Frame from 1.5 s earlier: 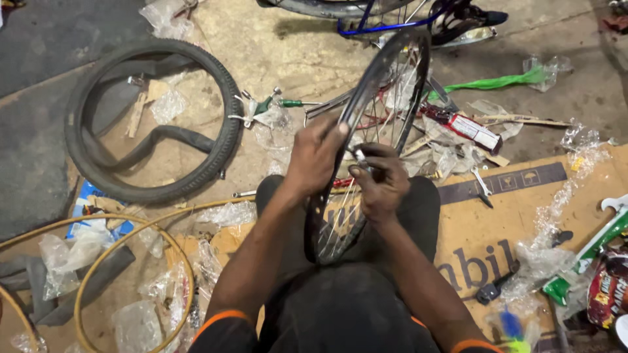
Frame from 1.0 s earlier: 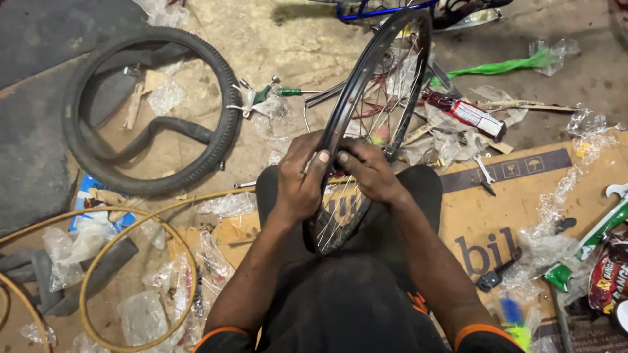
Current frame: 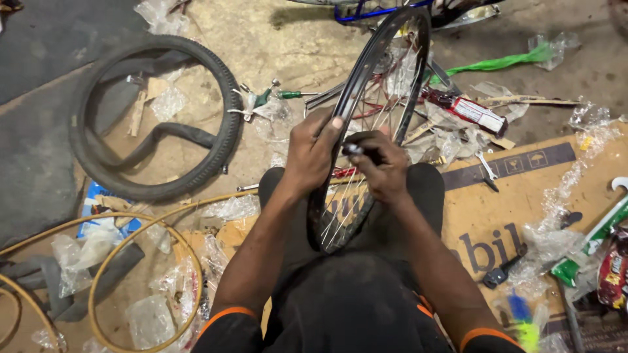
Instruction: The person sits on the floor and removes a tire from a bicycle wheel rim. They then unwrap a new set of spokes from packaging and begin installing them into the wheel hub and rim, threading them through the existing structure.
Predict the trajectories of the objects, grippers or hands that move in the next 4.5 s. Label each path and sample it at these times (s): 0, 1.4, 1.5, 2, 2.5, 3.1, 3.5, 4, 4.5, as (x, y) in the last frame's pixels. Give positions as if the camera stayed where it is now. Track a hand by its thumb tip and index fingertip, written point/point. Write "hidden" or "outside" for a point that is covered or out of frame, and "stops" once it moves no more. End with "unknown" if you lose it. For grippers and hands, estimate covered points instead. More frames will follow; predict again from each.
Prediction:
small metal spoke wrench: (351, 150) (341, 159) (343, 156) (348, 154) (345, 153) (342, 152) (336, 157) (336, 166) (337, 164)
left hand: (338, 118)/(347, 112) (324, 141)/(328, 121) (328, 142)/(334, 123) (335, 146)/(338, 123) (308, 135)/(321, 121) (338, 111)/(341, 102) (326, 123)/(331, 113) (328, 130)/(332, 119) (332, 131)/(336, 118)
right hand: (350, 153)/(356, 146) (330, 162)/(338, 156) (335, 161)/(339, 155) (339, 152)/(334, 144) (346, 147)/(339, 133) (339, 155)/(341, 142) (336, 160)/(332, 148) (326, 179)/(327, 149) (338, 161)/(339, 153)

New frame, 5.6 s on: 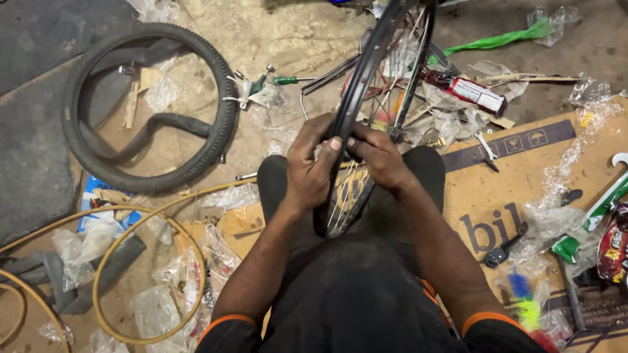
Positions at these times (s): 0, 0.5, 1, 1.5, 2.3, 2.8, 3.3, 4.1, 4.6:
black spoked bicycle wheel rim: (376, 108) (382, 107) (377, 118) (386, 117) (382, 119) (380, 115) (370, 119) stops
small metal spoke wrench: (349, 147) (361, 154) (358, 139) (358, 143) (350, 152) (351, 148) (340, 138) (342, 144) (342, 138)
left hand: (336, 142)/(338, 121) (343, 147)/(345, 125) (342, 111)/(348, 94) (343, 146)/(349, 125) (338, 143)/(343, 123) (336, 142)/(340, 122) (324, 138)/(329, 119) (325, 141)/(329, 118) (322, 138)/(323, 117)
right hand: (350, 144)/(336, 133) (346, 168)/(346, 141) (355, 146)/(362, 138) (355, 144)/(345, 136) (352, 157)/(352, 148) (351, 150)/(348, 141) (343, 141)/(337, 129) (344, 147)/(339, 135) (339, 149)/(346, 142)

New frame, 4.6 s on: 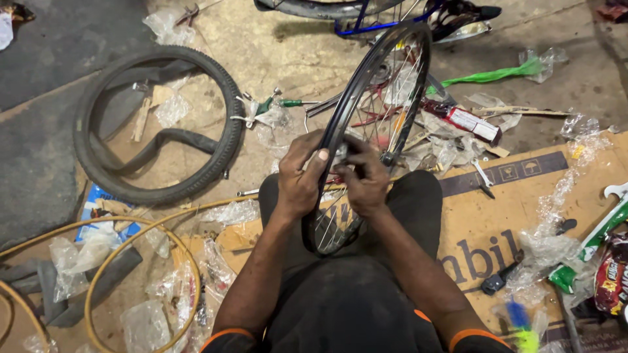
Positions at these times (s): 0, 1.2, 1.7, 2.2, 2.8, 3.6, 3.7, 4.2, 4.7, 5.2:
black spoked bicycle wheel rim: (368, 138) (367, 131) (370, 131) (374, 132) (369, 151) (370, 157) (364, 155) (365, 152) stops
small metal spoke wrench: (341, 155) (338, 156) (343, 160) (346, 157) (349, 166) (347, 159) stops
right hand: (338, 166)/(345, 159) (336, 158)/(337, 149) (337, 163)/(340, 149) (344, 156)/(342, 148) (346, 166)/(345, 156) (345, 161)/(344, 150) (350, 165)/(353, 154) (345, 164)/(341, 151) (335, 166)/(344, 159) (342, 159)/(337, 148)

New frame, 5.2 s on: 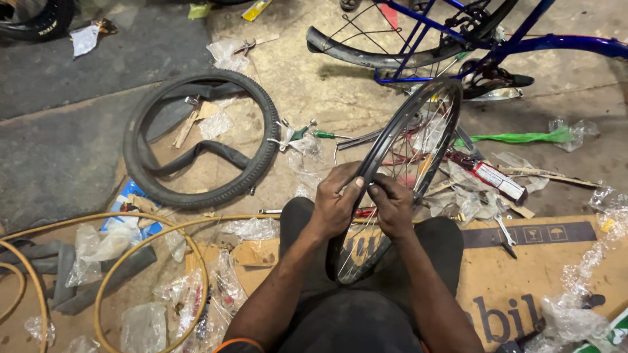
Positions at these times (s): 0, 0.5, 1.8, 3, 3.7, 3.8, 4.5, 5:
small metal spoke wrench: (373, 186) (375, 194) (362, 190) (364, 195) (372, 197) (372, 200) (359, 217) (373, 195)
left hand: (360, 180)/(365, 164) (362, 184)/(367, 166) (350, 182)/(358, 170) (351, 188)/(358, 171) (365, 175)/(368, 163) (366, 171)/(371, 162) (355, 189)/(361, 178) (359, 188)/(366, 177)
right hand: (372, 188)/(369, 177) (366, 180)/(359, 180) (365, 198)/(363, 186) (363, 203)/(359, 186) (359, 207)/(366, 186) (358, 208)/(364, 188) (351, 219)/(352, 210) (369, 199)/(374, 189)

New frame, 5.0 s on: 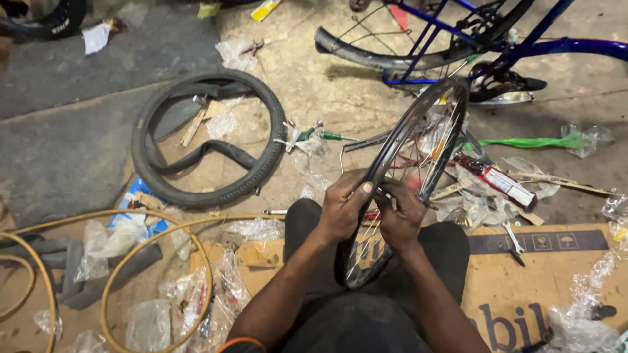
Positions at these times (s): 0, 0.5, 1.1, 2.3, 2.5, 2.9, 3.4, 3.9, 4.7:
small metal spoke wrench: (382, 193) (378, 193) (369, 193) (374, 200) (371, 199) (375, 187) (363, 193) (374, 187) (375, 205)
left hand: (368, 185)/(376, 174) (365, 185)/(370, 166) (368, 168)/(374, 161) (362, 186)/(368, 170) (362, 176)/(365, 162) (371, 178)/(371, 159) (350, 184)/(348, 159) (360, 177)/(365, 160) (363, 193)/(368, 172)
right hand: (378, 196)/(382, 186) (368, 194)/(372, 174) (368, 194)/(370, 189) (365, 199)/(376, 196) (368, 203)/(376, 195) (371, 195)/(377, 184) (362, 197)/(365, 188) (362, 193)/(374, 181) (362, 206)/(371, 183)

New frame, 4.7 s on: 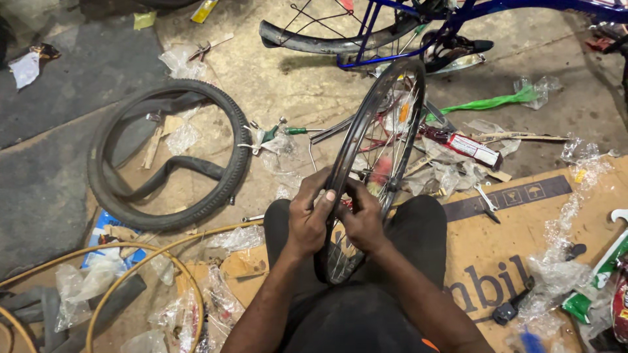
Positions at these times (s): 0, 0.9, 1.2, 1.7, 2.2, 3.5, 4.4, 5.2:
black spoked bicycle wheel rim: (371, 171) (365, 163) (363, 173) (365, 184) (359, 186) (373, 177) (377, 156) (394, 170)
small metal spoke wrench: (346, 201) (342, 181) (340, 186) (339, 195) (333, 188) (346, 197) (365, 183) (357, 209)
left hand: (330, 194)/(331, 172) (322, 184)/(328, 170) (322, 189)/(324, 169) (329, 170)/(335, 161) (322, 169)/(332, 164) (333, 185)/(338, 163) (338, 180)/(344, 164) (345, 199)/(348, 178)
right hand: (334, 205)/(338, 180) (343, 191)/(346, 181) (336, 191)/(332, 182) (341, 195)/(334, 188) (338, 191)/(334, 185) (333, 197)/(333, 171) (359, 190)/(367, 182) (343, 218)/(339, 195)

